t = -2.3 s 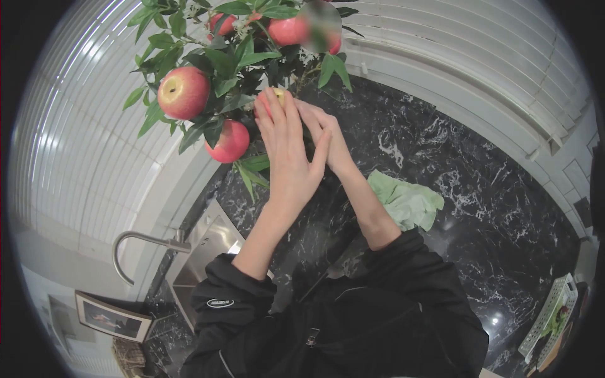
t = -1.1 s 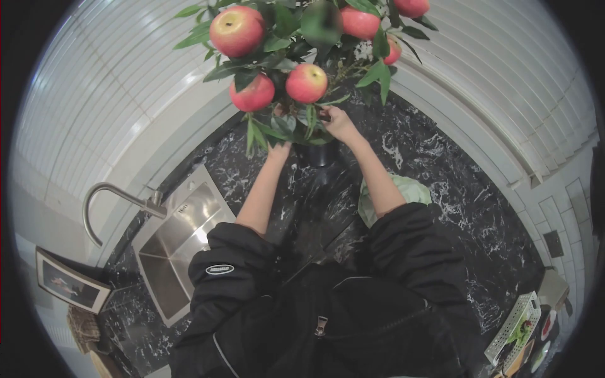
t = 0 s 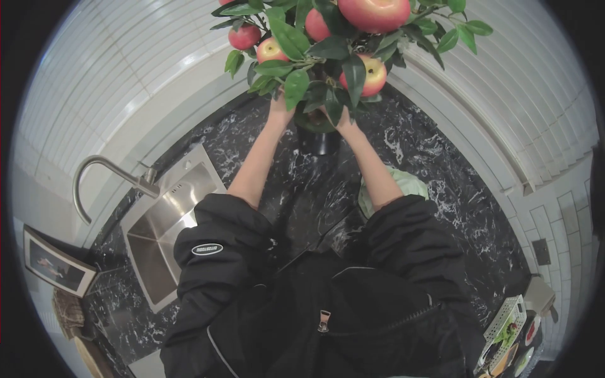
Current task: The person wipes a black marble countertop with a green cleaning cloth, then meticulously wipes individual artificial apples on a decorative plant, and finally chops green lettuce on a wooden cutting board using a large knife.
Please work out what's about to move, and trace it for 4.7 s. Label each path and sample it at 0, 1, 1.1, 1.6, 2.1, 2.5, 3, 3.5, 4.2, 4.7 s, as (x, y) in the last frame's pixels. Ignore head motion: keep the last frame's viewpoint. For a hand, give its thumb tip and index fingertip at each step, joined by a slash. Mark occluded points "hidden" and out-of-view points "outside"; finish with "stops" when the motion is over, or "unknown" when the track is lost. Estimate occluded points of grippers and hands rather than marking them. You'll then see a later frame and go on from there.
left hand: (292, 91)/(297, 85) (368, 109)/(334, 66) (370, 108)/(336, 64) (329, 112)/(295, 93) (302, 92)/(300, 84) (272, 83)/(243, 79) (316, 110)/(285, 90) (361, 7)/outside (326, 12)/outside (358, 26)/outside
right hand: (333, 105)/(330, 92) (385, 88)/(376, 71) (377, 85)/(375, 73) (416, 99)/(400, 89) (354, 106)/(354, 106) (390, 116)/(408, 91) (359, 120)/(355, 110) (395, 9)/outside (455, 36)/(448, 21) outside

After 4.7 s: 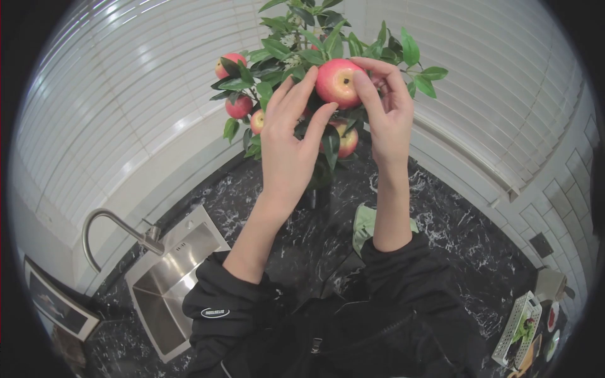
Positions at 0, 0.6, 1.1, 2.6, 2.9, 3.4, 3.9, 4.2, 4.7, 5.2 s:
potted artificial apple tree: (320, 99) (320, 99) (320, 99) (317, 116) (316, 107) (312, 104) (297, 105) (295, 110) stops
left hand: (330, 106)/(316, 71) (275, 123)/(238, 104) (287, 130)/(277, 133) (296, 182)/(284, 185) (305, 178)/(285, 184) (286, 168)/(283, 168) (276, 168)/(285, 163) (239, 162)/(230, 154) (284, 112)/(293, 115) (285, 113)/(281, 107)
right hand: (361, 73)/(354, 64) (435, 113)/(443, 110) (375, 105)/(387, 99) (337, 157)/(334, 154) (325, 158)/(320, 156) (335, 163)/(334, 162) (341, 168)/(334, 171) (410, 146)/(403, 131) (371, 118)/(367, 118) (340, 131)/(363, 122)

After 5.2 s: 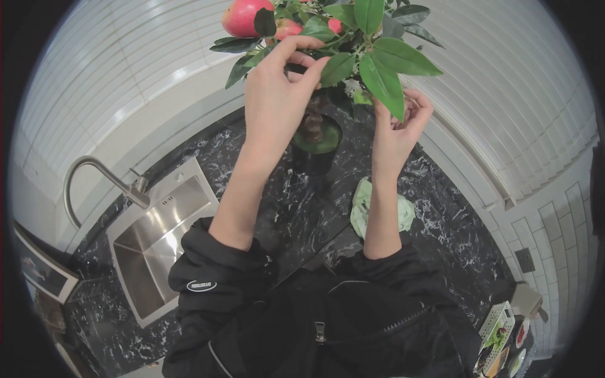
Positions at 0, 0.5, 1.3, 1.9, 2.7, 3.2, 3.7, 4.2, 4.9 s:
potted artificial apple tree: (326, 66) (326, 66) (326, 66) (326, 66) (297, 59) (285, 58) (291, 51) (309, 55) (327, 62)
left hand: (327, 60)/(322, 54) (374, 102)/(355, 113) (330, 95)/(313, 93) (392, 60)/(362, 5) (322, 117)/(304, 104) (321, 115)/(316, 105) (313, 113)/(303, 116) (323, 114)/(304, 108) (319, 151)/(298, 131)
right hand: (377, 96)/(401, 92) (413, 102)/(403, 95) (348, 107)/(356, 104) (419, 52)/(428, 21) (319, 132)/(332, 110) (335, 130)/(339, 123) (328, 148)/(344, 138) (322, 149)/(346, 146) (375, 196)/(365, 183)

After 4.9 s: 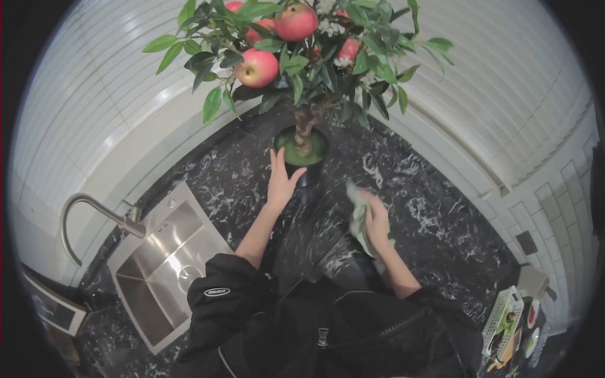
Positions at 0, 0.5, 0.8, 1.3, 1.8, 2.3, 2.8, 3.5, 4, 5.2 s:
potted artificial apple tree: (304, 72) (296, 65) (299, 62) (304, 71) (300, 109) (291, 104) (286, 80) (273, 54) (286, 45) (302, 37)
green cleaning cloth: (360, 217) (353, 149) (339, 142) (371, 155) (322, 190) (308, 208) (347, 185) (327, 147) (333, 121) (372, 179)
left hand: (306, 165)/(283, 146) (304, 167)/(283, 153) (297, 172)/(284, 154) (304, 165)/(281, 149) (306, 173)/(278, 152) (292, 174)/(273, 158) (324, 166)/(280, 150) (307, 127)/(270, 110) (311, 106)/(280, 90) (298, 102)/(290, 94)
right hand: (368, 203)/(356, 191) (319, 119)/(304, 103) (295, 113)/(296, 95) (362, 143)/(357, 131) (335, 159)/(331, 149) (315, 189)/(319, 180) (310, 178)/(329, 141) (295, 142)/(309, 110) (307, 118)/(316, 90) (359, 146)/(358, 156)

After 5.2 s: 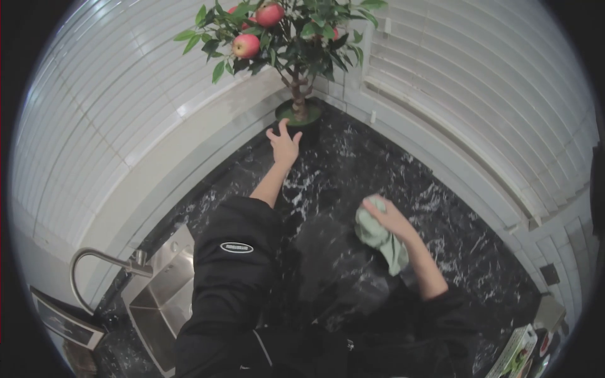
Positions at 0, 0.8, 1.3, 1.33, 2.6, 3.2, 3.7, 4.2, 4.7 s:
potted artificial apple tree: (293, 55) (278, 54) (281, 53) (284, 52) (285, 65) stops
green cleaning cloth: (380, 234) (352, 204) (365, 215) (364, 215) (327, 250) (350, 161) (462, 221) (465, 317) (386, 335)
left hand: (296, 134)/(286, 125) (317, 125)/(306, 126) (312, 128)/(301, 127) (313, 127)/(303, 126) (290, 248)/(284, 226) (259, 268)/(261, 257) (337, 265)/(346, 259) (374, 332)/(387, 326) (391, 314)/(386, 291)
right hand: (364, 198)/(364, 205) (324, 175)/(337, 178) (344, 193)/(350, 197) (343, 193)/(349, 198) (298, 251)/(314, 226) (331, 156)/(332, 145) (453, 210)/(457, 200) (452, 308)/(468, 300) (361, 324)/(382, 308)

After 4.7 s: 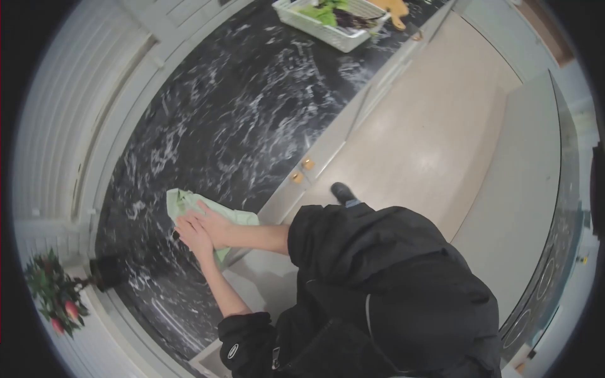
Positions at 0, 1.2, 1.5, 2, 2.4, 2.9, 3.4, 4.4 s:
green cleaning cloth: (208, 219) (378, 70) (415, 41) (467, 39) outside outside stops
left hand: (190, 215)/(179, 216) (401, 62)/(385, 47) (431, 32)/(430, 28) (443, 16)/(443, 14) (449, 8)/(445, 6) (429, 1)/outside outside (434, 4)/(423, 1)
right hand: (202, 243)/(182, 227) (375, 71)/(368, 57) (426, 40)/(417, 37) (469, 27)/(468, 30) outside (406, 2)/outside outside outside

